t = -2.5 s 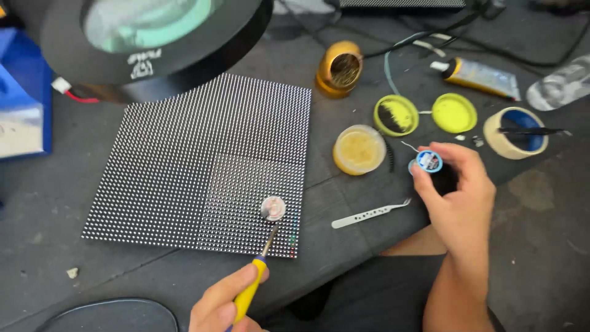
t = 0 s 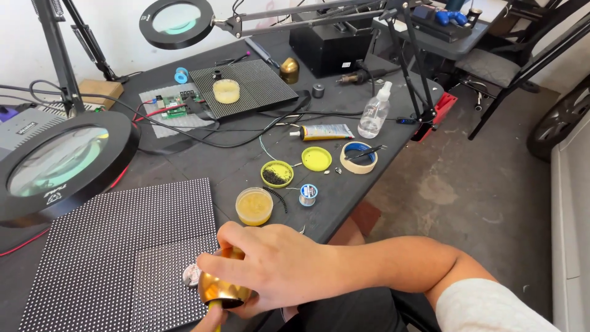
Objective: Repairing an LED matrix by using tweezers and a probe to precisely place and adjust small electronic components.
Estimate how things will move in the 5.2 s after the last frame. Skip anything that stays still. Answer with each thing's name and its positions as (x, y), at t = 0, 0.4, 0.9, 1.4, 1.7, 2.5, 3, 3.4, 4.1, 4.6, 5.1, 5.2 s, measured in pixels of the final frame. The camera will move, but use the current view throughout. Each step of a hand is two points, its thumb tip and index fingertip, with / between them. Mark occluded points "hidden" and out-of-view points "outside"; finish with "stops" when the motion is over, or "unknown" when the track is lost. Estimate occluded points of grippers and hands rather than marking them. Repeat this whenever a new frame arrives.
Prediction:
yellow and blue soldering iron: hidden hidden hidden hidden outside outside outside (161, 327) (179, 325) (188, 327) (182, 322) (183, 322)
curved metal tweezers: (302, 231) (302, 231) (302, 231) (302, 231) (302, 231) (276, 242) (269, 210) (285, 249) (277, 259) stops
gold tip cleaner with brass wool: (224, 281) (222, 282) (216, 181) (219, 152) (219, 159) (221, 169) stops
right hand: (236, 304)/(206, 262) (228, 311)/(200, 265) (207, 212)/(199, 161) (209, 178)/(206, 139) (209, 186)/(202, 148) (261, 248)/(259, 242) (227, 238)/(213, 221) (218, 263)/(221, 255) (206, 267)/(213, 261) (208, 268)/(209, 265) stops

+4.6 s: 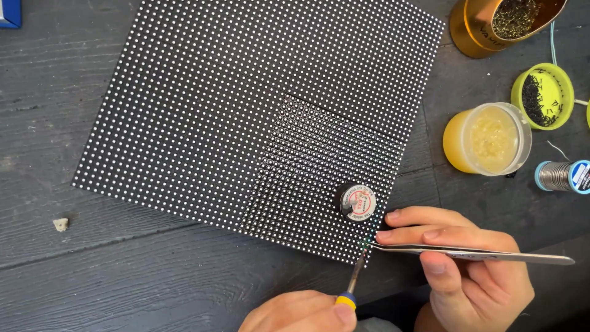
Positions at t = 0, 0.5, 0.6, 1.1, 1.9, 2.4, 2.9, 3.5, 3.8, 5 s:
left hand: (341, 316)/(350, 309) (345, 318)/(350, 302) (345, 316)/(351, 302) (350, 310)/(354, 300) (351, 304)/(355, 299) (354, 303)/(355, 298) (348, 307)/(355, 301) (350, 305)/(353, 301) (353, 302)/(354, 301) (349, 307)/(354, 302)

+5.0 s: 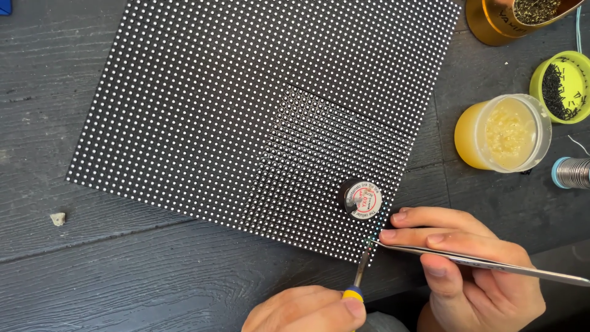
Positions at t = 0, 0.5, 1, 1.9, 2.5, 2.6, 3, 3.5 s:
yellow and blue soldering iron: (353, 296) (353, 294) (354, 292) (349, 298) (345, 300) (345, 300) (343, 310) outside
curved metal tweezers: (482, 262) (482, 262) (481, 263) (481, 262) (480, 262) (480, 262) (536, 271) (496, 232)
left hand: (353, 308)/(358, 303) (355, 304)/(361, 302) (358, 305)/(359, 299) (347, 312)/(353, 306) (333, 318)/(346, 309) (333, 318)/(346, 309) outside/(338, 315) outside
right hand: (434, 259)/(430, 239) (433, 259)/(429, 239) (433, 259)/(429, 240) (433, 259)/(429, 239) (433, 259)/(432, 239) (433, 259)/(431, 239) (512, 286)/(511, 250) (525, 272)/(531, 245)

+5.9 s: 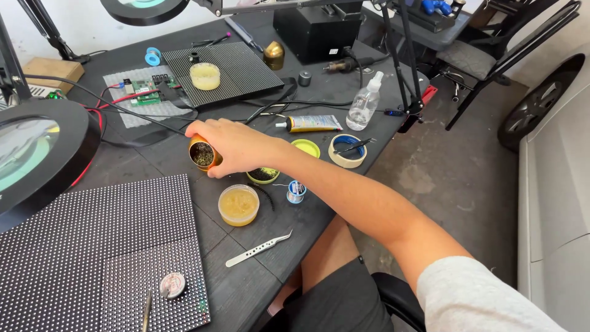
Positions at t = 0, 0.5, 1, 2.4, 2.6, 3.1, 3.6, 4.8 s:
curved metal tweezers: (258, 249) (258, 249) (244, 253) (259, 250) (260, 252) (248, 256) (242, 263) (242, 266)
gold tip cleaner with brass wool: (204, 153) (207, 158) (204, 166) stops
right hand: (211, 175)/(192, 139) (207, 177)/(191, 139) (227, 274)/(219, 253) (184, 270)/(193, 263) (189, 269)/(192, 260) (183, 276)/(189, 260) (174, 281)/(176, 270) (176, 286)/(172, 273)

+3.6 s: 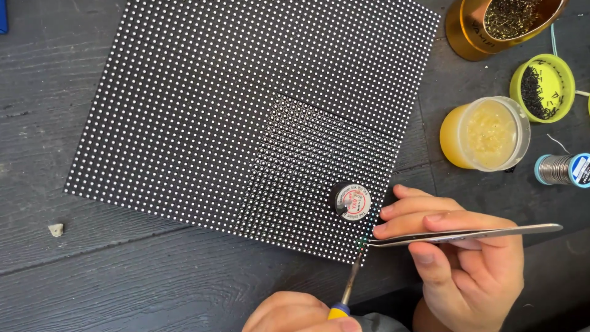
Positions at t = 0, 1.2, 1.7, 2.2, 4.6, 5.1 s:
left hand: (335, 331)/(352, 322) (420, 309)/(387, 314) (454, 269)/(439, 269) (344, 319)/(360, 318) (347, 315)/(357, 321) (348, 317)/(362, 317)
right hand: (427, 245)/(433, 223) (414, 245)/(422, 221) (417, 246)/(424, 222) stops

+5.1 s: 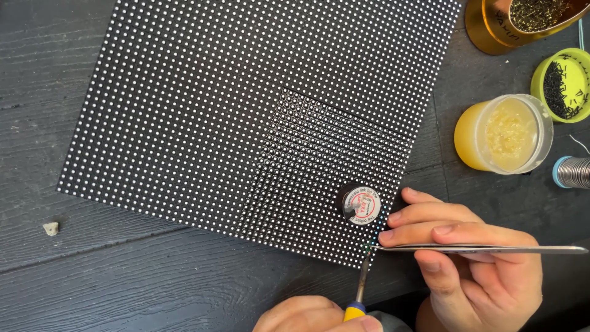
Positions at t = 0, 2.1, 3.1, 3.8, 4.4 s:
left hand: (355, 325)/(369, 325) (366, 322)/(376, 310) (360, 308)/(356, 325) (367, 318)/(374, 311) (368, 315)/(376, 311)

